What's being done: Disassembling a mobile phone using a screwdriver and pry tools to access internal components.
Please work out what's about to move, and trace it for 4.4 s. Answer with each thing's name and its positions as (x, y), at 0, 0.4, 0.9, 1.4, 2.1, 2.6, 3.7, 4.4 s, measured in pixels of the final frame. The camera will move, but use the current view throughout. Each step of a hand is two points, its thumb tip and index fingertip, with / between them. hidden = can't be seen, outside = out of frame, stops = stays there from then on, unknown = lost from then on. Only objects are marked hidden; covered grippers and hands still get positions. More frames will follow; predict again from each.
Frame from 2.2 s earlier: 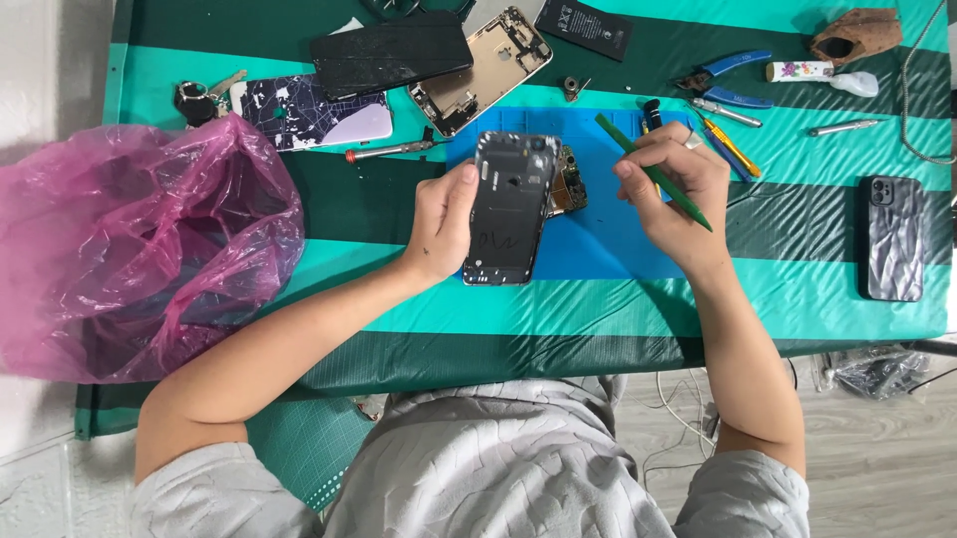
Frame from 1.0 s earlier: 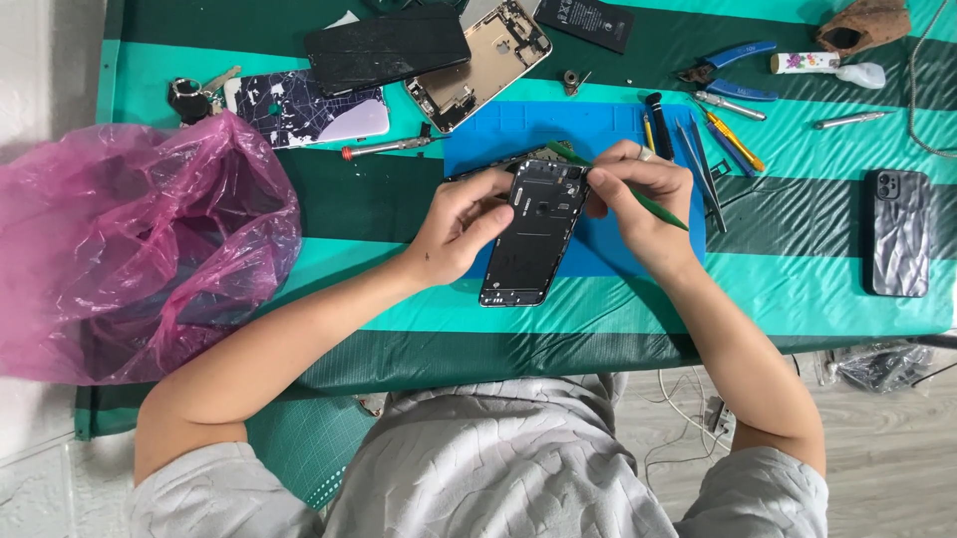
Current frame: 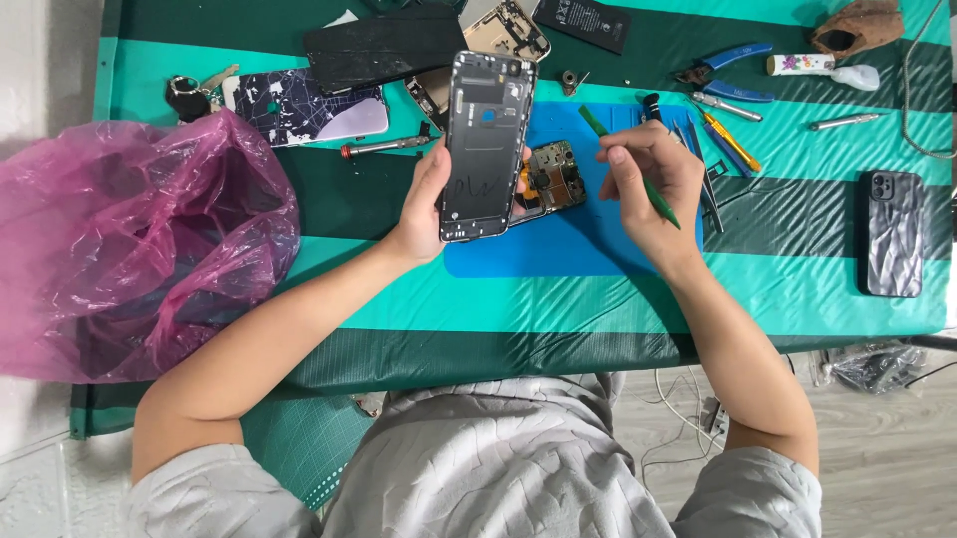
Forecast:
black phone back housing: (486, 146) (492, 151) (513, 185) (513, 182) (513, 184) (518, 190) (503, 178) (504, 181)
green plastic pry tool: (630, 167) (615, 187) (585, 216) (589, 223) (586, 224) (593, 228) (599, 229) (653, 187)
left hand: (446, 145)/(510, 132) (451, 153)/(511, 124) (482, 195)/(537, 158) (478, 193)/(536, 159) (477, 195)/(535, 165) (484, 199)/(542, 172) (468, 179)/(532, 159) (466, 180)/(534, 158)
right hand: (616, 148)/(599, 145) (602, 169)/(593, 151) (583, 192)/(544, 154) (583, 187)/(553, 142) (578, 191)/(550, 148) (587, 190)/(561, 141) (591, 209)/(578, 207) (633, 174)/(644, 178)

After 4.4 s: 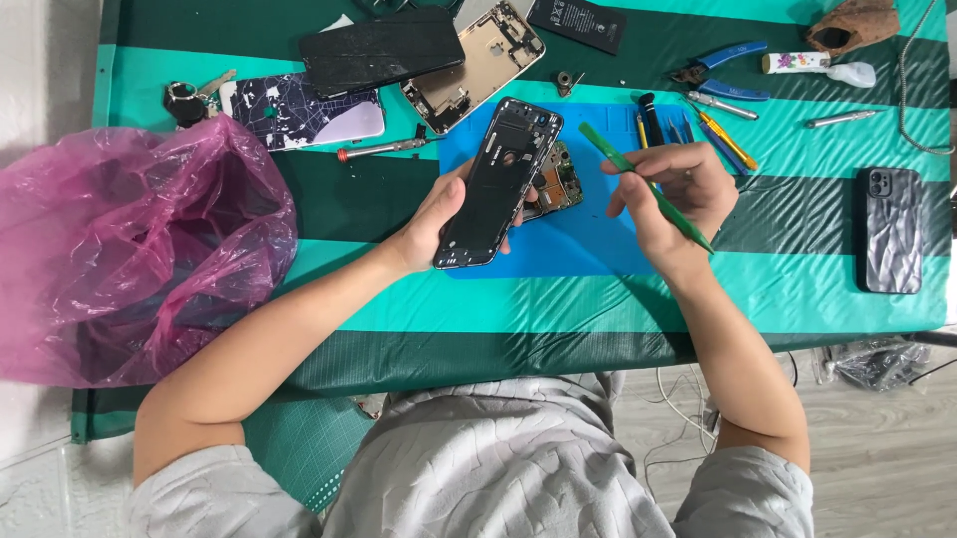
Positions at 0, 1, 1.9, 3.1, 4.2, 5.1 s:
black phone back housing: (498, 182) (499, 184) (497, 185) (497, 191) (497, 206) (497, 212)
green plastic pry tool: (646, 187) (642, 192) (628, 201) (623, 204) (613, 205) (609, 202)
left hand: (459, 182)/(528, 159) (463, 186)/(528, 157) (462, 185)/(528, 161) (466, 189)/(530, 167) (491, 224)/(521, 124) (496, 238)/(523, 124)
right hand: (625, 174)/(637, 178) (604, 175)/(635, 177) (588, 187)/(616, 186) (587, 190)/(610, 188) (579, 192)/(591, 198) (577, 190)/(588, 191)

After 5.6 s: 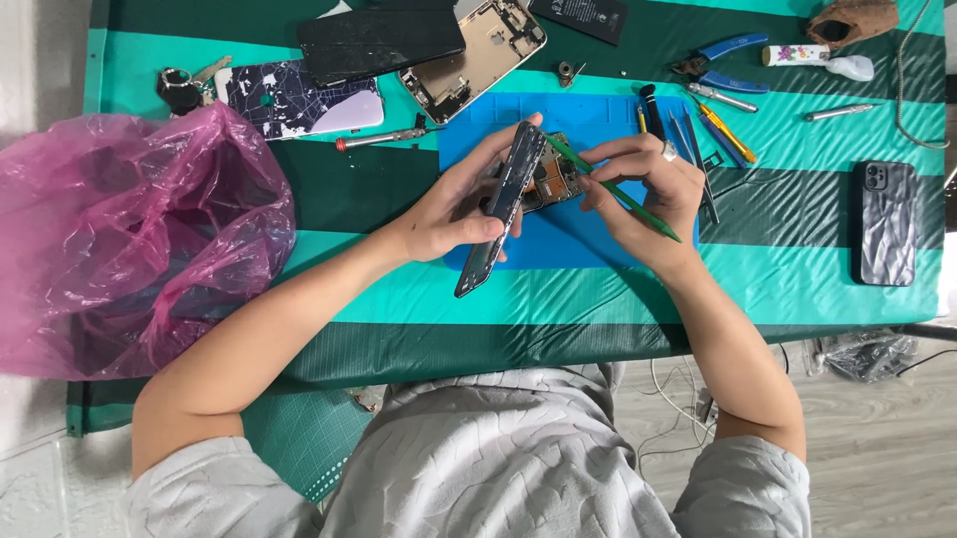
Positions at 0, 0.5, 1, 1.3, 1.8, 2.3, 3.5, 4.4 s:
black phone back housing: (501, 208) (506, 216) (507, 212) (497, 183) (501, 182) (502, 187) (512, 233) (547, 295)
green plastic pry tool: (613, 190) (624, 190) (641, 184) (670, 167) hidden hidden (638, 177) (638, 177)
left hand: (502, 235)/(535, 121) (513, 245)/(541, 140) (510, 237)/(542, 139) (482, 164)/(536, 145) (486, 159)/(538, 149) (488, 158)/(540, 153) (499, 192)/(550, 133) (511, 241)/(561, 173)
right hand: (581, 179)/(592, 179) (593, 178)/(604, 181) (612, 173)/(629, 178) (657, 165)/(641, 136) (613, 156)/(619, 119) (585, 151)/(573, 162) (569, 182)/(572, 211) (597, 228)/(593, 228)

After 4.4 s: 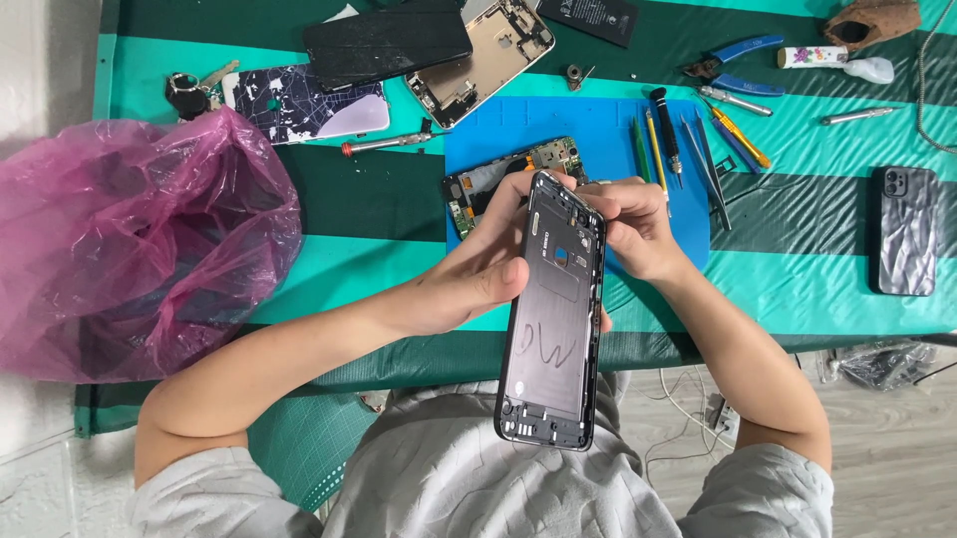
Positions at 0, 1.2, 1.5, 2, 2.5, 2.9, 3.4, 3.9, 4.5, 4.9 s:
black phone back housing: (553, 306) (514, 247) (505, 209) (479, 218) (467, 200) (478, 190) (506, 285) (511, 339) stops
left hand: (515, 256)/(569, 184) (536, 180)/(568, 176) (536, 229)/(536, 151) (538, 250)/(520, 166) (534, 226)/(512, 146) (549, 228)/(528, 147) (544, 292)/(559, 230) (546, 292)/(559, 296) stops
right hand: (605, 237)/(602, 236) (575, 220)/(557, 163) (565, 219)/(573, 153) (532, 250)/(550, 158) (735, 104)/(721, 104) (822, 89)/(806, 86) (823, 91)/(821, 82) (949, 65)/outside outside (937, 68)/(953, 82)

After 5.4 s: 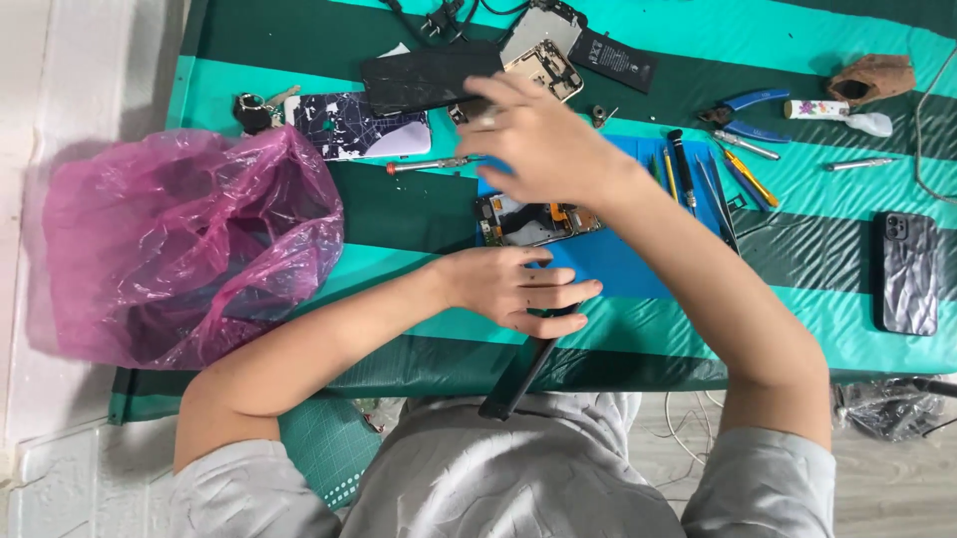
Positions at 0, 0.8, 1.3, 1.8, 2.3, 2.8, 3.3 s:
black phone back housing: (528, 362) (514, 265) (524, 262) (537, 281) (538, 283) (545, 280) (550, 284)
silver screwdriver with red cap: (429, 164) (722, 141) (659, 234) (644, 232) (638, 238) (634, 238) (634, 245)
left hand: (570, 314)/(579, 317) (571, 296)/(560, 210) (588, 267)/(572, 194) (577, 265)/(586, 201) stops
right hand: (480, 172)/(467, 156) (675, 134)/(697, 139) (608, 231)/(633, 226) (596, 224)/(617, 216) (587, 232)/(605, 222) (586, 231)/(603, 221) (579, 233)/(600, 227)

